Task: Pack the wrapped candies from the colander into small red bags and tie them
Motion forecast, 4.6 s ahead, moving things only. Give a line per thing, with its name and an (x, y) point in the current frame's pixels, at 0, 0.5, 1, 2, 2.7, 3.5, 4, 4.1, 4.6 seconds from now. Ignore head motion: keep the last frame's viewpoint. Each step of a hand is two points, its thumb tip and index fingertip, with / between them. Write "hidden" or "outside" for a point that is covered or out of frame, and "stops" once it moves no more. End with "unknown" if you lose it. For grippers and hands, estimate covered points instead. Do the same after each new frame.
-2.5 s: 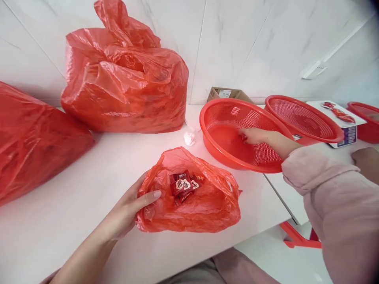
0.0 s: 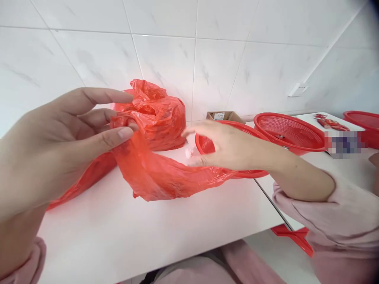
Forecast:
small red plastic bag: hidden hidden (153, 190) (160, 195) (177, 194) (176, 201) (187, 200) (180, 196) (180, 191)
right hand: (195, 160)/(188, 141) (209, 167)/(204, 155) (202, 178)/(194, 171) (164, 161)/(165, 159) (175, 165)/(163, 162) (215, 181)/(214, 189) (183, 165)/(180, 159) (184, 169)/(183, 158) (188, 179)/(186, 182)

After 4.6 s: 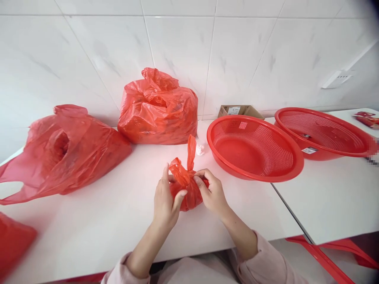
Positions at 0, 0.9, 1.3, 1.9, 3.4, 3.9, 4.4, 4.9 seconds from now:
small red plastic bag: (188, 188) (193, 198) (191, 200) (196, 190) (180, 174) (193, 188) (186, 184) (180, 182)
left hand: (181, 187)/(169, 165) (191, 193)/(190, 175) (194, 195)/(193, 178) (189, 195)/(197, 178) (182, 158)/(187, 174) (185, 165)/(191, 183) (177, 166)/(186, 169) (187, 179)/(183, 178)
right hand: (197, 176)/(195, 179) (193, 176)/(187, 177) (192, 179)/(187, 176) (204, 160)/(195, 159) unknown

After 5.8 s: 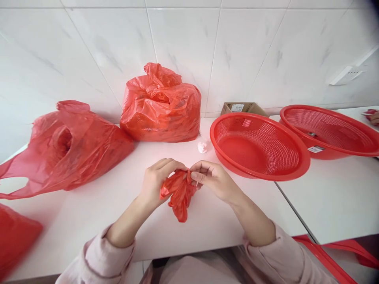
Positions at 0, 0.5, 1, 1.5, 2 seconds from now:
small red plastic bag: (179, 190) (141, 160) (150, 169) (159, 180) (153, 187)
left hand: (184, 176)/(186, 175) (130, 143)/(139, 149) unknown
right hand: (190, 174)/(189, 175) (200, 193)/(200, 197) (186, 185)/(178, 186) (164, 184)/(171, 182) (172, 184)/(172, 192)

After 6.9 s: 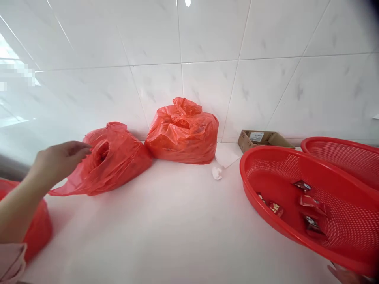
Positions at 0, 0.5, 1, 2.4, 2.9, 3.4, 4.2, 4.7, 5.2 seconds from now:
small red plastic bag: hidden hidden (64, 126) (20, 94) (217, 214) (216, 202) (225, 215) (219, 232) (203, 219)
left hand: (88, 151)/(91, 150) (126, 155)/(125, 153) (20, 105)/(43, 104) (23, 100)/(27, 102) (208, 212)/(208, 216) (174, 181)/(175, 180) (183, 201)/(190, 191) (194, 211)/(199, 197) (169, 206)/(171, 188)

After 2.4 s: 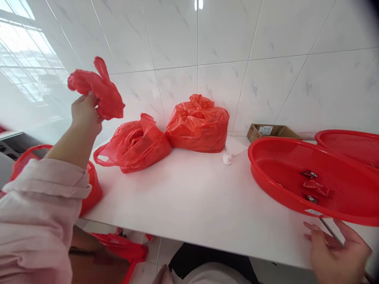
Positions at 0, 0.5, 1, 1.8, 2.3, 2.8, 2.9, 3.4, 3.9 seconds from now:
small red plastic bag: (101, 91) (227, 175) (226, 172) (234, 182) (229, 185) (216, 183) (217, 185) (228, 182) (245, 228)
left hand: (101, 95)/(103, 96) (221, 172)/(221, 179) (192, 159)/(193, 159) (199, 174)/(205, 168) (209, 179)/(212, 170) (192, 169)/(192, 159) (187, 165)/(186, 158) (202, 167)/(202, 166) (209, 170)/(201, 169)
right hand: (308, 226)/(331, 220) (235, 188)/(233, 177) (267, 184)/(270, 182) (274, 207)/(277, 197) (248, 216)/(231, 206) (238, 206)/(233, 184) (242, 209)/(234, 185) (237, 207)/(225, 194) (284, 189)/(280, 183)

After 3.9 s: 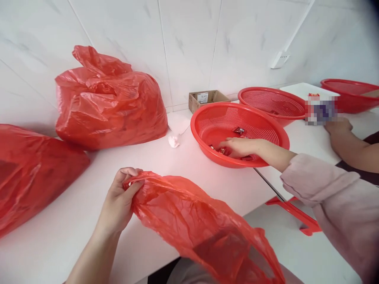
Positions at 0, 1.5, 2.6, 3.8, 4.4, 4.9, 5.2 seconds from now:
small red plastic bag: (204, 225) hidden (181, 185) (182, 191) stops
red and gold wrapped candy: (223, 150) (188, 171) (184, 171) stops
dark red candy with white label: (212, 148) (212, 148) hidden (172, 198) stops
red and black wrapped candy: (244, 153) (244, 153) (244, 153) (244, 151) (203, 169) (179, 188) (179, 188)
red wrapped candy: (245, 140) (245, 140) (245, 140) (245, 140) (245, 140) (243, 139) (236, 136)
right hand: (227, 156)/(223, 151) (201, 176)/(187, 163) unknown

